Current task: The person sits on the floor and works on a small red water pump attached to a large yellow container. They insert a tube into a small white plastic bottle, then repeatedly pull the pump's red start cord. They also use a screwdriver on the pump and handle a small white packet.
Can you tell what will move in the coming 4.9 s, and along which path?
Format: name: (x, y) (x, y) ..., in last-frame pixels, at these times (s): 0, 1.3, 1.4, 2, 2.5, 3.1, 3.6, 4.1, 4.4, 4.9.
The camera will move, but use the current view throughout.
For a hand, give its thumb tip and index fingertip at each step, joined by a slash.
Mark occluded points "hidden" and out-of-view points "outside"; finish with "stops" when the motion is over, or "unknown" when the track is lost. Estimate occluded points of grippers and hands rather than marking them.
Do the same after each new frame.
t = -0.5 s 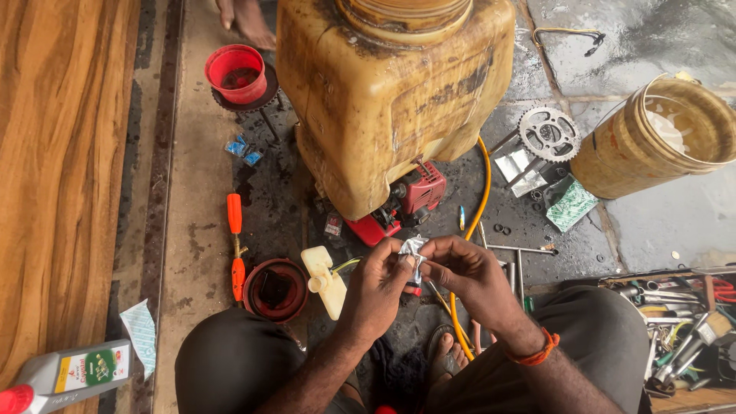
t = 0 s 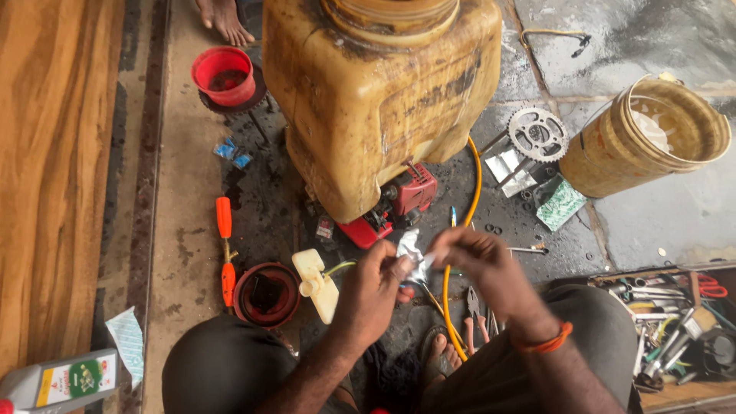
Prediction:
small silver-white foil packet: (412, 252) (499, 221) (499, 221) (499, 221) (499, 221) (499, 221) (499, 221) (499, 221) hidden hidden
small white glue tube: hidden (429, 276) (426, 282) (414, 269) (441, 238) (431, 266) (431, 273) (453, 229) (457, 223) (440, 228)
left hand: (408, 259)/(403, 264) (404, 283)/(426, 255) (400, 285)/(424, 260) (403, 269)/(393, 273) (427, 251)/(425, 234) (418, 263)/(424, 259) (409, 266)/(412, 266) (399, 321)/(400, 323) (389, 288)/(381, 294) (322, 274)/(312, 279)
right hand: (448, 252)/(441, 247) (432, 290)/(418, 279) (431, 290)/(417, 285) (419, 277)/(407, 279) (450, 252)/(442, 254) (438, 271)/(433, 276) (436, 279)/(430, 282) (461, 235)/(451, 235) (463, 231)/(450, 230) (451, 236)/(432, 229)

